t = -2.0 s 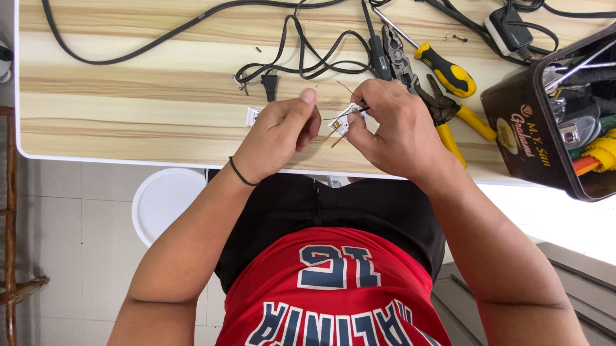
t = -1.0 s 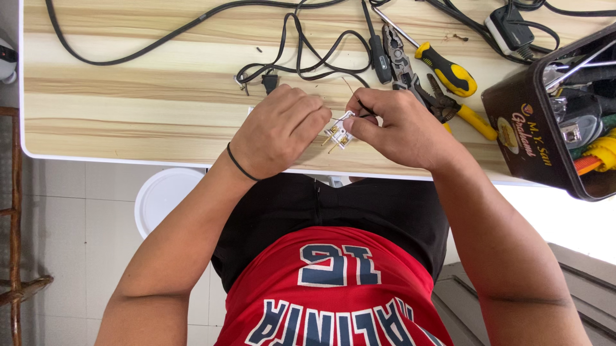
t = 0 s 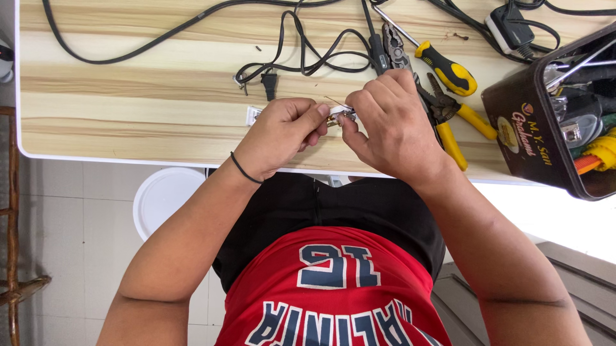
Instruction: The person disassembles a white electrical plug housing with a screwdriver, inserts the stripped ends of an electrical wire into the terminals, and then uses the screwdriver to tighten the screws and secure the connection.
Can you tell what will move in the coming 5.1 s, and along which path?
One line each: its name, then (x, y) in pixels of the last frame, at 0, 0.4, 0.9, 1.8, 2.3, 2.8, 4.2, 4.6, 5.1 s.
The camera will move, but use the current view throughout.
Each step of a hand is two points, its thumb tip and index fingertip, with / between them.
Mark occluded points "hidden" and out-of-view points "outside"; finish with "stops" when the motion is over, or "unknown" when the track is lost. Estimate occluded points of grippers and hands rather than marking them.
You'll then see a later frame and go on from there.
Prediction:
white electrical plug housing: (340, 114) (336, 108) (337, 121) (338, 111) (340, 99) (332, 98) (328, 121) (330, 128) (331, 127)
left hand: (328, 105)/(324, 134) (328, 113)/(327, 124) (318, 116)/(316, 115) (320, 93)/(310, 96) (332, 113)/(327, 84) (324, 102)/(321, 70) (329, 109)/(329, 109) (331, 116)/(331, 116) (331, 113)/(331, 115)
right hand: (344, 116)/(351, 109) (336, 123)/(353, 105) (340, 123)/(350, 109) (343, 113)/(358, 105) (346, 101)/(359, 97) (349, 102)/(356, 82) (365, 130)/(363, 131) (386, 130)/(391, 141) (381, 129)/(390, 140)

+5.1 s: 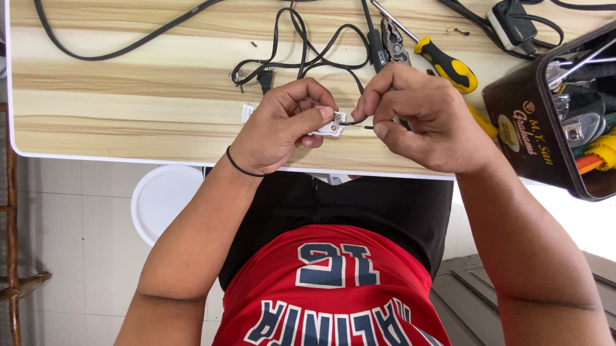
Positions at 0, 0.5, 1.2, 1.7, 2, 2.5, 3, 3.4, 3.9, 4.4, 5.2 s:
white electrical plug housing: (330, 124) (334, 126) (338, 118) (338, 119) (336, 111) (336, 106) (334, 110) (333, 109) (332, 119) (332, 98) (333, 92)
left hand: (330, 110)/(330, 112) (334, 111)/(336, 114) (330, 96)/(342, 108) (341, 104)/(344, 102) (346, 110)/(318, 89) (341, 117)/(345, 81) (329, 119)/(339, 93) (328, 121)/(342, 111) (327, 126)/(327, 101) (320, 99)/(312, 91) (328, 101)/(318, 99)
right hand: (381, 127)/(391, 138) (372, 136)/(370, 134) (364, 124)/(370, 120) (355, 136)/(363, 122) (356, 133)/(368, 119) (370, 118)/(373, 108) (361, 125)/(362, 114) (360, 123)/(362, 115) (356, 130)/(369, 114) (342, 113)/(345, 98) (337, 106)/(331, 93)

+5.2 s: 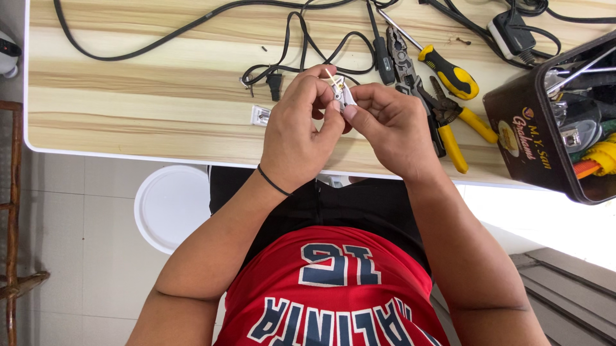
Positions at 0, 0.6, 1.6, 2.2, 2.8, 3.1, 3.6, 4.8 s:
left hand: (338, 105)/(328, 102) (337, 104)/(329, 100) (337, 102)/(329, 96) (330, 103)/(325, 97) (337, 108)/(333, 104) (333, 106)/(330, 99) (332, 105)/(323, 82) (339, 105)/(334, 100)
right hand: (346, 109)/(340, 96) (357, 105)/(348, 103) (351, 119)/(365, 104) (351, 116)/(372, 97) (349, 112)/(354, 96) (363, 96)/(368, 83) (357, 101)/(356, 83) (352, 100)/(355, 88)

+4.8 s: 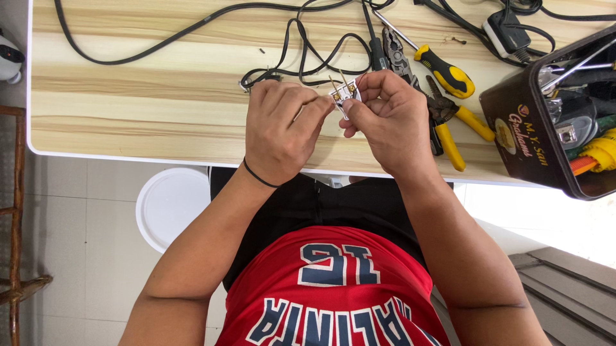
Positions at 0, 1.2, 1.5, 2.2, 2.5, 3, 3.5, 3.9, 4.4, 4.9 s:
white electrical plug housing: (346, 98) (339, 111) (344, 110) (336, 127) (343, 114) (340, 115) (331, 111) (317, 111) (316, 94) (302, 84)
yellow and black screwdriver: (427, 58) (427, 58) (427, 58) (427, 58) (427, 58) (427, 58) (427, 58) (427, 58) (430, 57) (455, 142)
left hand: (334, 105)/(328, 101) (341, 95)/(338, 98) (323, 89)/(319, 92) (335, 88)/(322, 89) (336, 124)/(315, 120) (335, 116)/(321, 116) (333, 115)/(329, 115) (315, 108)/(314, 113) (325, 104)/(321, 98) (315, 86)/(304, 87)
right hand: (347, 100)/(350, 88) (340, 109)/(340, 99) (347, 112)/(345, 102) (339, 127)/(337, 117) (347, 116)/(344, 107) (342, 117)/(343, 105) (334, 117)/(336, 99) (409, 74)/(418, 60) (439, 75)/(449, 59) (472, 156)/(482, 131)

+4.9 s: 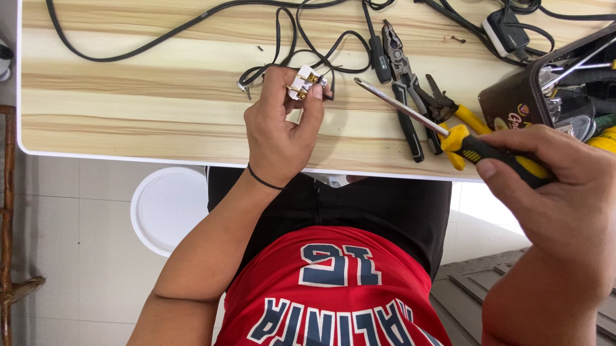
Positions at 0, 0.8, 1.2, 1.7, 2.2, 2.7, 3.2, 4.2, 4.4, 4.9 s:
yellow and black screwdriver: (460, 143) (425, 144) (419, 150) (417, 147) (419, 143) (423, 138) (419, 151) (407, 155) stops
right hand: (475, 157)/(485, 132) (449, 159)/(451, 137) (441, 160)/(441, 147) (425, 168)/(438, 144) (428, 166)/(443, 146) (434, 156)/(445, 130) (435, 173)/(439, 141) (418, 178)/(429, 148) (417, 164)/(432, 149) (417, 173)/(429, 146)

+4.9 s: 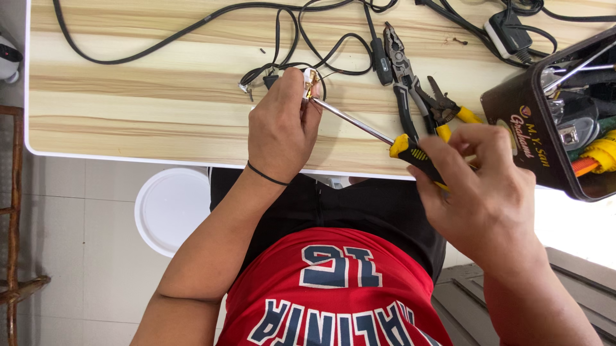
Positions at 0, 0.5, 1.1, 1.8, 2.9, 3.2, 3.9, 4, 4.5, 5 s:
white electrical plug housing: (309, 83) (307, 86) (278, 84) (302, 111) (319, 122) stops
yellow and black screwdriver: (405, 150) (403, 147) (445, 106) (438, 60) (446, 53) stops
left hand: (319, 91)/(305, 90) (315, 93)/(303, 92) (290, 83)/(285, 94) (305, 114)/(297, 111) (311, 118)/(306, 121) (309, 120)/(304, 120) (304, 124)/(303, 118) (305, 123)/(304, 118) (309, 121)/(303, 120) (301, 120)/(304, 122)
right hand: (416, 173)/(428, 146) (409, 167)/(428, 138) (447, 126)/(472, 112) (440, 75)/(455, 61) (328, 121)/(326, 113) (325, 123)/(324, 113) (327, 125)/(324, 119) (327, 125)/(323, 118) (322, 132)/(320, 120) (324, 132)/(320, 122)

